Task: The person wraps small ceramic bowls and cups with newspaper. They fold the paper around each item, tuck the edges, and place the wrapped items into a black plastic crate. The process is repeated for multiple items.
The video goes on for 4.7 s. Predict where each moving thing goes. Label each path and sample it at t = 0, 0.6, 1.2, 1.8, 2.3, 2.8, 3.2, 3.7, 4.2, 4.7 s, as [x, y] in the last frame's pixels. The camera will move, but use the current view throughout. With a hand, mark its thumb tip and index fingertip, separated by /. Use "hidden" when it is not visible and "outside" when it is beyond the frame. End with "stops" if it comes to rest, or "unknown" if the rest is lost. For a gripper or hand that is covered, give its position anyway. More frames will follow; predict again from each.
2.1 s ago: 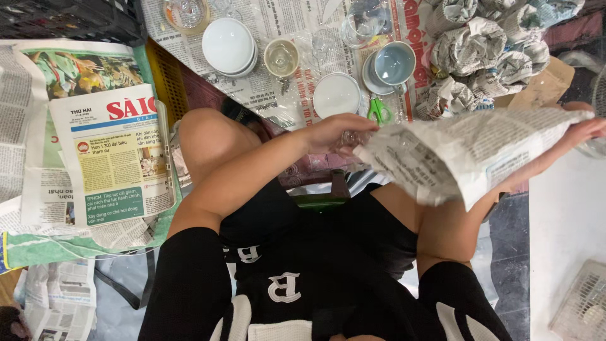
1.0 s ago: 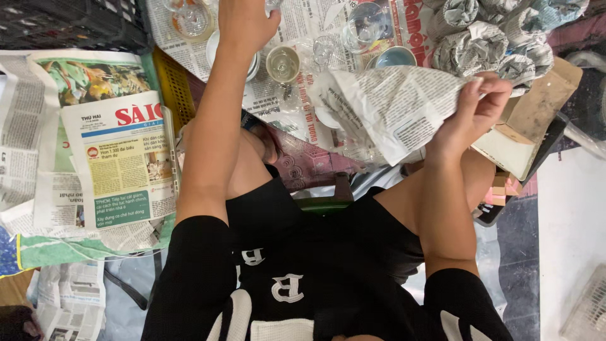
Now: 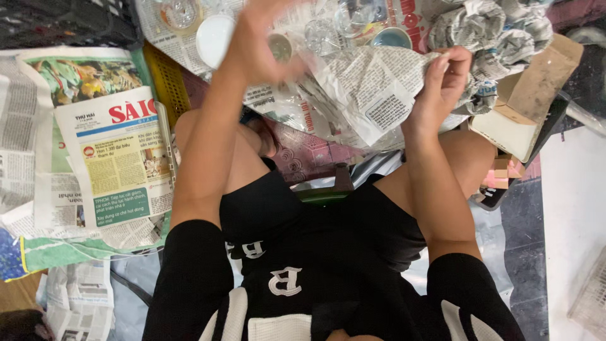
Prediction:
large newspaper sheet: [374, 90] [336, 89] [323, 103] [337, 111] [360, 82] [324, 93] [294, 71] [317, 101] [342, 106] [325, 106]
right hand: [442, 57]/[444, 57] [347, 98]/[383, 54] [362, 86]/[365, 86] [380, 67]/[381, 61] [396, 62]/[398, 56] [356, 94]/[364, 68] [352, 108]/[348, 89] [358, 99]/[358, 71] [393, 71]/[381, 61] [360, 94]/[366, 70]

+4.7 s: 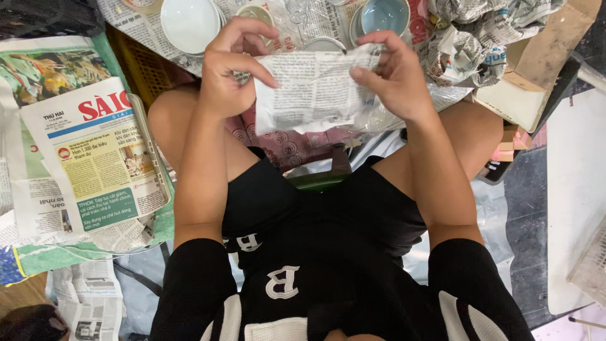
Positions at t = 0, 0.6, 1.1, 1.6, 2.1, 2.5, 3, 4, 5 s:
large newspaper sheet: [312, 90] [328, 91] [324, 91] [337, 92] [360, 92] [340, 90] [336, 97] [329, 59] [306, 140]
left hand: [261, 74]/[275, 77] [317, 94]/[309, 86] [326, 95]/[319, 81] [328, 85]/[324, 79] [313, 82]/[309, 79] [331, 99]/[324, 92] [312, 77]/[304, 78] [301, 55]/[302, 46] [301, 126]/[298, 115]
right hand: [353, 73]/[358, 45] [343, 87]/[347, 56] [341, 81]/[342, 75] [350, 69]/[351, 64] [411, 32]/[409, 31] [343, 95]/[354, 55] [362, 65]/[377, 59] [359, 52]/[359, 41] [321, 122]/[322, 114]

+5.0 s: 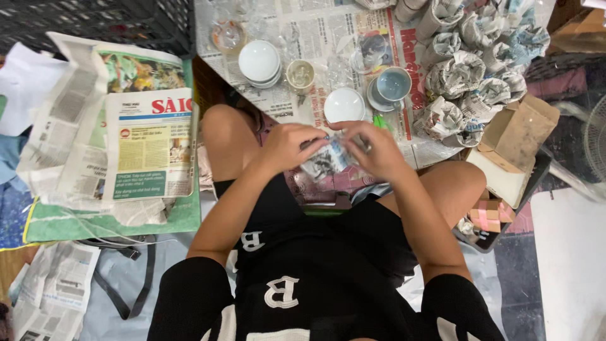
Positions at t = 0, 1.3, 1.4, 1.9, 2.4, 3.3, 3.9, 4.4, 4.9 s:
large newspaper sheet: [329, 156] [331, 155] [333, 156] [318, 162] [313, 158] [317, 173] [315, 189] [310, 161] [308, 165]
left hand: [327, 145]/[325, 137] [318, 158]/[320, 146] [316, 159]/[319, 149] [297, 154]/[305, 156] [301, 151]/[299, 143] [311, 161]/[311, 156] [307, 179]/[306, 174] [301, 160]/[298, 156] [291, 162]/[301, 165]
right hand: [343, 145]/[346, 137] [341, 159]/[342, 153] [342, 159]/[343, 150] [335, 156]/[327, 156] [324, 160]/[329, 150] [323, 161]/[323, 153] [318, 172]/[316, 164] [317, 156]/[317, 151] [324, 158]/[317, 158]

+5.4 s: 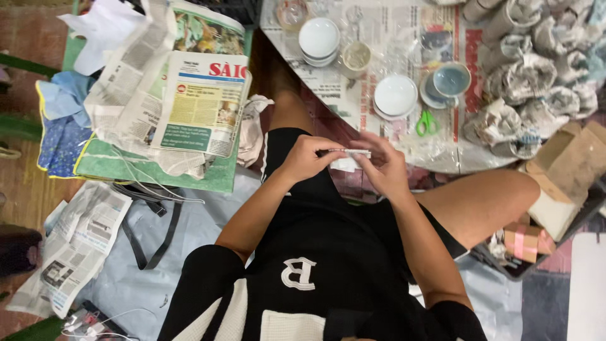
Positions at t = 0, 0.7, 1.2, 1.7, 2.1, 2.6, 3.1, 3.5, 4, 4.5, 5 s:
large newspaper sheet: [348, 158] outside hidden hidden hidden hidden hidden hidden hidden hidden hidden
crumpled newspaper wrapper: [492, 123] [492, 123] [492, 123] [492, 123] [492, 123] [517, 130] [380, 155] [355, 154] [342, 155] [351, 169] [348, 164]
left hand: [342, 154]/[343, 147] outside outside [381, 100]/[410, 54] [434, 183]/[457, 160] [419, 182]/[434, 167] [382, 170]/[388, 135] [343, 156]/[346, 134] [313, 135]/[344, 129] [330, 141]/[355, 134] [342, 138]/[358, 133]
right hand: [357, 156]/[362, 139] [310, 121]/[305, 101] [288, 130]/[279, 109] [424, 149]/[416, 137] [487, 150]/[511, 137] [491, 144]/[508, 140] [375, 178]/[386, 152] [358, 177]/[375, 171] [364, 178]/[362, 164] [364, 178]/[366, 168] [360, 185]/[366, 176]

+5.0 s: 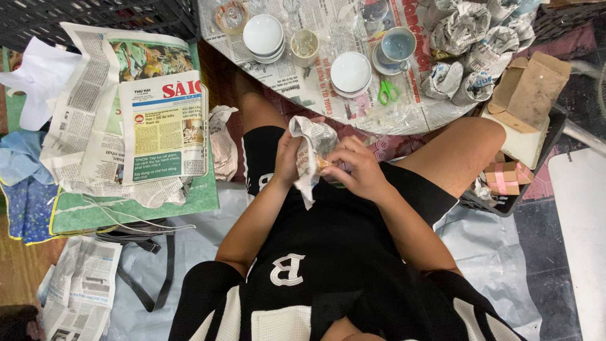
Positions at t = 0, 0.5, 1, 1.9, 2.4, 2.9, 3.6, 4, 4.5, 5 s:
crumpled newspaper wrapper: [311, 154] [285, 153] [306, 160] [312, 160] [310, 125] [327, 140] [338, 150] [338, 154] stops
brown patterned teacup: [323, 164] [333, 180] [347, 11] [322, 2] [320, 7] stops
left hand: [298, 131]/[313, 121] [287, 121]/[303, 120] [303, 122]/[316, 124] [305, 119]/[318, 123] [283, 106]/[285, 91] [304, 141]/[293, 102] [315, 144]/[310, 129] [312, 116]/[313, 126] [314, 104]/[310, 98] [314, 117]/[319, 107]
right hand: [325, 173]/[328, 163] [355, 179]/[353, 173] [354, 9]/[362, 9] [318, 21]/[325, 19] [314, 114]/[305, 58] [355, 131]/[351, 113] [374, 114]/[378, 105] [371, 115]/[373, 109] [384, 109]/[385, 105] [386, 130]/[382, 109]

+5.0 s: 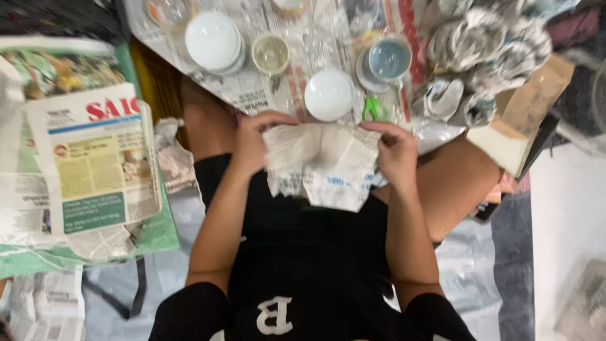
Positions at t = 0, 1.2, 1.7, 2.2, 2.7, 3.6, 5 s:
crumpled newspaper wrapper: [322, 164] [313, 149] [319, 154] [300, 202] [326, 189] [322, 203] [304, 163]
left hand: [288, 134]/[294, 124] [273, 129]/[275, 118] [278, 152]/[290, 120] [310, 180]/[304, 162] [281, 179]/[275, 178] [277, 204]/[272, 201] [284, 173]/[283, 158]
right hand: [370, 146]/[366, 125] [350, 133]/[362, 113] [358, 139]/[357, 134] [315, 171]/[314, 164] [373, 141]/[367, 140] [362, 144]/[358, 145] [321, 144]/[319, 129]

